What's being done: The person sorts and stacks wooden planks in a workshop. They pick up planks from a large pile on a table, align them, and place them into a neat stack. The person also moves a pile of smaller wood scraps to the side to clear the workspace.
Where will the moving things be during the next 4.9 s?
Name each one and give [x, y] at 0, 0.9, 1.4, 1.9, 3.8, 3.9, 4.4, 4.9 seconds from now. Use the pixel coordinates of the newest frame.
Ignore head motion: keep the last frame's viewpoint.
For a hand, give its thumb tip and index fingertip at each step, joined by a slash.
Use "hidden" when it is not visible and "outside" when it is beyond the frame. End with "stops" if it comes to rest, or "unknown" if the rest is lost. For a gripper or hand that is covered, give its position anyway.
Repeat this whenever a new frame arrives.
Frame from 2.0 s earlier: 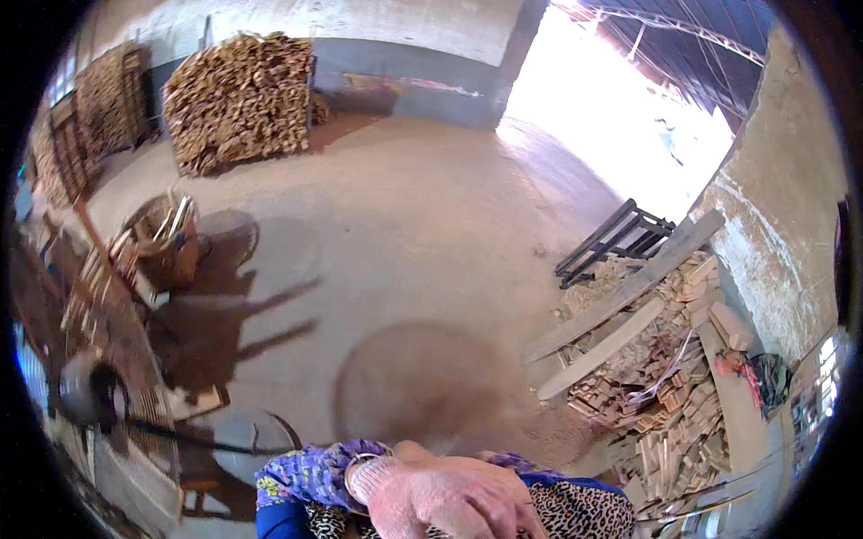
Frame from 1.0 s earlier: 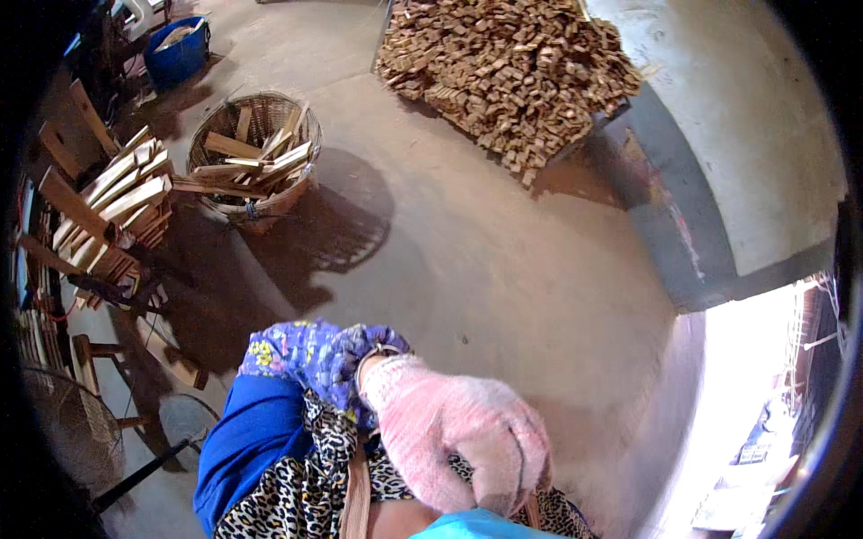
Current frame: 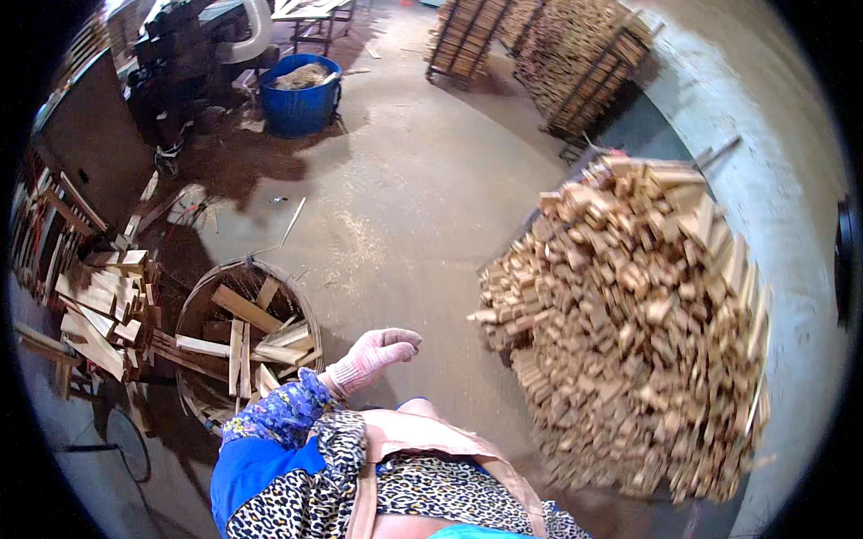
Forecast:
left hand: [410, 347]/[419, 342] [334, 176]/[329, 189] [367, 70]/[362, 76] [337, 72]/[333, 78] outside outside outside outside
right hand: [476, 414]/[481, 413] [428, 151]/[430, 151] [428, 109]/[433, 115] [395, 51]/[397, 56] outside outside outside outside

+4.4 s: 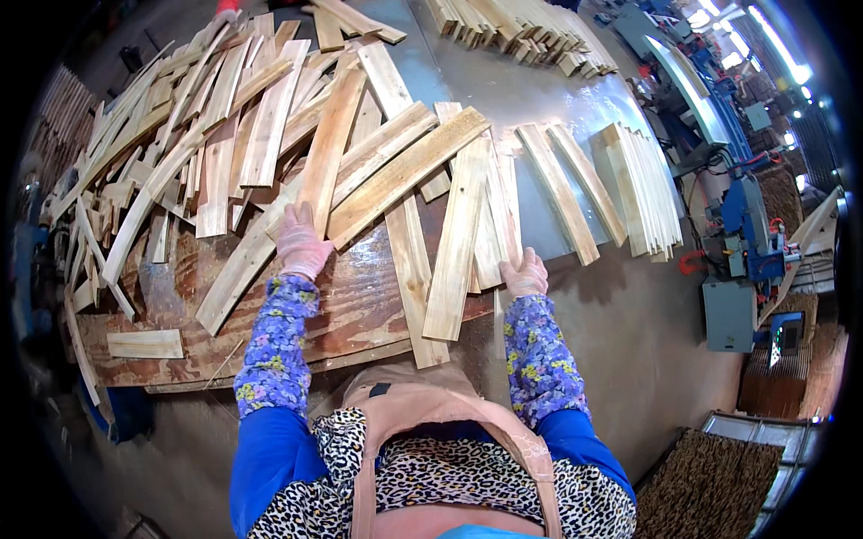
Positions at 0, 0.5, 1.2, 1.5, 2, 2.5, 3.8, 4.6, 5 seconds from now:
bundle of wooden planks: [491, 209] [495, 201] [498, 195] [497, 187] [494, 187] [474, 192] [463, 183] [449, 159] [449, 159]
long tan wooden plank: [330, 148] [332, 205] [271, 190] stops
golden wooden plank: [407, 175] [407, 175] [418, 161] [386, 172] [385, 175] [359, 189] [354, 191] [402, 213] [444, 218]
pale streaked wooden plank: [375, 148] [375, 148] [375, 148] [375, 148] [375, 148] [375, 148] [335, 226] [330, 226] [340, 231]
left hand: [327, 245]/[303, 203] [325, 297]/[325, 268] [358, 223]/[349, 197] [342, 212]/[345, 217] [355, 238]/[371, 235] [330, 244]/[334, 235] [318, 260]/[324, 260] [324, 264]/[348, 270] [333, 272]/[362, 267]
right hand: [502, 266]/[529, 249] [493, 256]/[508, 244] [488, 255]/[494, 242] [487, 245]/[493, 231] [478, 249]/[492, 233] [455, 249]/[476, 230] [456, 239]/[479, 212] [416, 226]/[413, 225] [444, 239]/[420, 235]

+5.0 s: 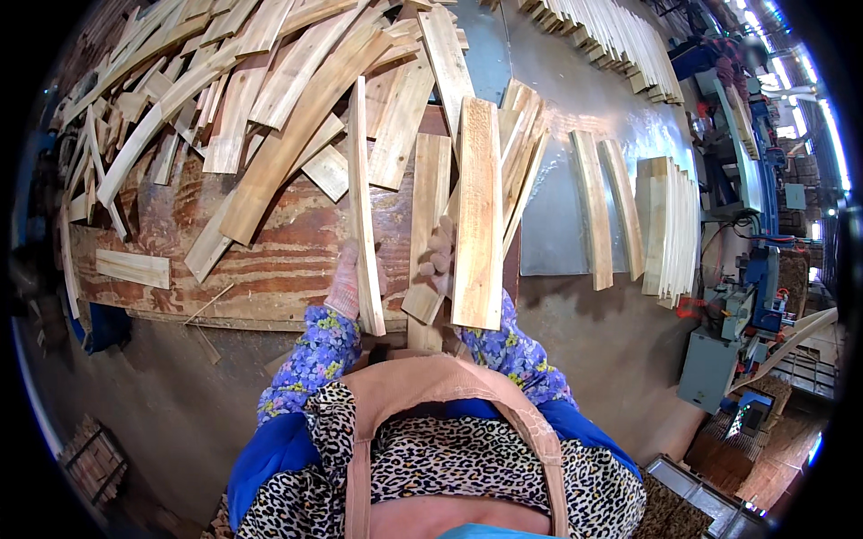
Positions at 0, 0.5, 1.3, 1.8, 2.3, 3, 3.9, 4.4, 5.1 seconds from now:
bundle of wooden planks: [520, 155] [520, 155] [520, 155] [520, 155] [520, 155] [527, 201] [511, 191] [507, 203] [512, 191]
golden wooden plank: [479, 209] [491, 214] [484, 214] [498, 215] [467, 217] [494, 180] hidden hidden hidden
pale streaked wooden plank: [364, 202] [345, 234] [358, 231] [376, 228] [400, 222] [422, 199] stops
short cream wooden plank: [401, 121] [401, 121] [401, 121] [401, 121] [401, 121] [401, 121] [439, 157] [442, 140] [385, 14]
left hand: [344, 235]/[375, 234] [344, 273]/[369, 253] [356, 271]/[359, 262] [368, 274]/[372, 270] [383, 257]/[387, 248] [468, 272]/[454, 236] [392, 193]/[399, 182] [397, 174]/[400, 156] [353, 30]/[357, 18]
right hand: [473, 233]/[449, 222] [494, 257]/[480, 259] [503, 275]/[476, 264] [523, 280]/[493, 271] [466, 271]/[472, 260] [451, 281]/[469, 259] [499, 267]/[522, 257] [497, 261]/[505, 259] [494, 260]/[498, 257]

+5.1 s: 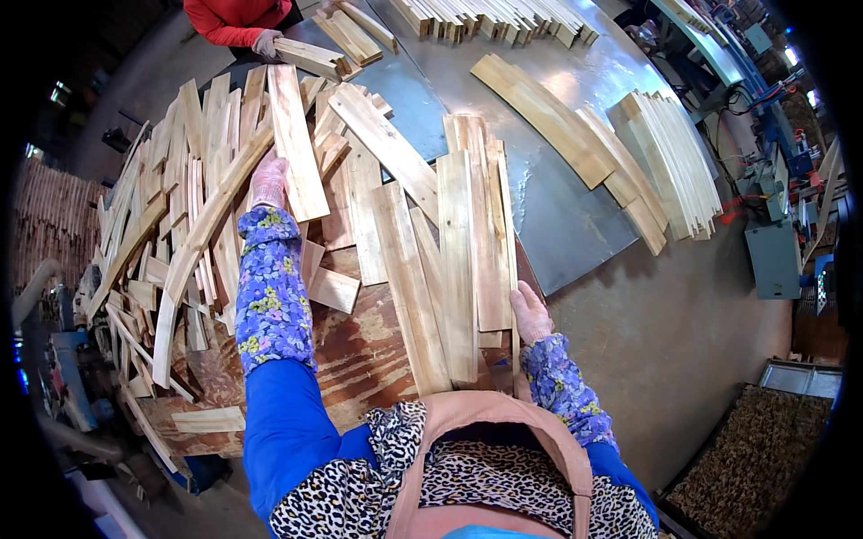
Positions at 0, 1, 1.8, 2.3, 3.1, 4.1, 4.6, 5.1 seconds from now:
bundle of wooden planks: [481, 243] [478, 231] [478, 245] [479, 241] [495, 234] [496, 305] [581, 355] outside
pale streaked wooden plank: [409, 286] [409, 286] [409, 286] [409, 286] [409, 286] [470, 331] hidden hidden
wide pinkish wooden plank: [387, 146] [360, 66] [270, 207] [345, 251] [457, 280] [482, 301] hidden hidden
left hand: [284, 161]/[283, 146] [356, 56]/[361, 55] [222, 167]/[290, 135] [313, 208]/[337, 204] [469, 310]/[433, 284] [481, 363]/[487, 358] [532, 402]/[537, 366] outside
right hand: [512, 293]/[517, 285] [510, 302]/[519, 289] [500, 278]/[507, 270] [499, 276]/[509, 266] [523, 235]/[501, 244] [536, 329]/[503, 336] [568, 391]/[574, 354] outside

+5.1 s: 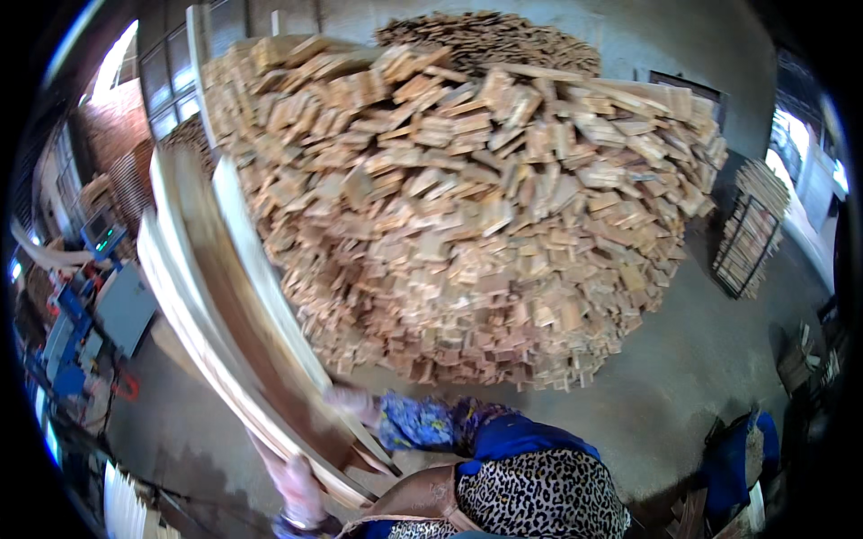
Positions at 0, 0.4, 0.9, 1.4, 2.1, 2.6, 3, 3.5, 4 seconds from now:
bundle of wooden planks: [243, 330] [478, 16] [544, 49] [572, 60] [572, 60] [572, 60] [572, 60] [572, 60] hidden
left hand: [304, 444]/[261, 410] [497, 5]/outside [528, 38]/[510, 17] [444, 121]/[427, 76] outside [460, 12]/[459, 25] [515, 72]/[513, 24] [522, 56]/[509, 26] [586, 77]/[583, 54]
right hand: [332, 388]/[308, 371] outside/[484, 0] [581, 48]/[583, 51] [604, 59]/[616, 43] [614, 94]/[630, 62] [476, 86]/[476, 61] [614, 54]/[634, 37] [583, 51]/[601, 41] [600, 60]/[607, 50]

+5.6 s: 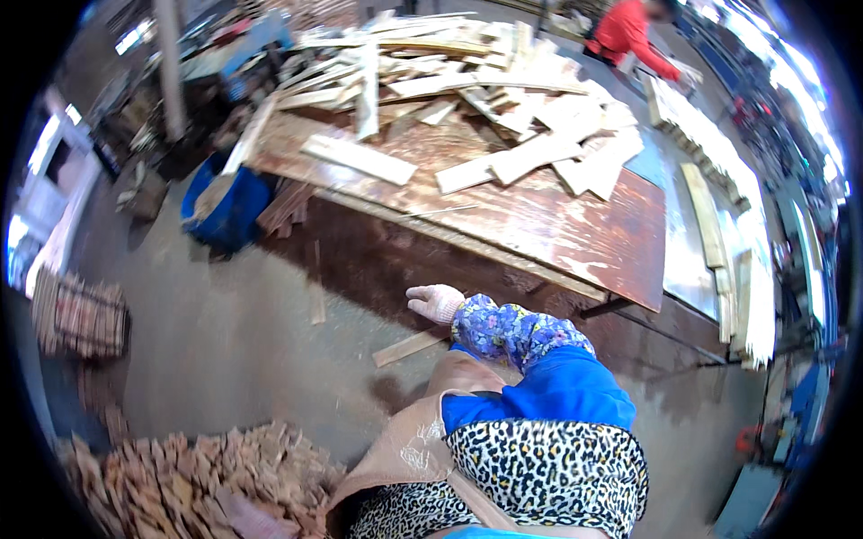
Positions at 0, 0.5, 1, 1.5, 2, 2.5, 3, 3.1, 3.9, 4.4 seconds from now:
long tan wooden plank: [546, 148] [546, 148] [550, 154] [609, 156] [580, 198] [593, 192] [566, 210] [565, 211] [569, 232] [573, 233]
pale knotted wooden plank: [472, 172] [472, 172] [505, 163] [486, 170] [569, 151] [618, 225] [613, 253] [624, 236] [623, 256] [623, 256]
left hand: [251, 460]/[246, 450] [397, 243]/[394, 234] [468, 212]/[469, 179] [417, 192]/[432, 206] [516, 161]/[543, 191] [582, 193]/[598, 226] [546, 256]/[548, 219] [545, 250]/[546, 211] [504, 105]/[496, 87] [508, 97]/[508, 114]
right hand: [410, 306]/[408, 294] [517, 177]/[535, 191] [529, 200]/[537, 204] [572, 197]/[597, 199] [549, 235]/[553, 232] [637, 244]/[644, 223] [621, 254]/[637, 256] [610, 249]/[631, 245] [565, 236]/[568, 237] [573, 231]/[574, 230]

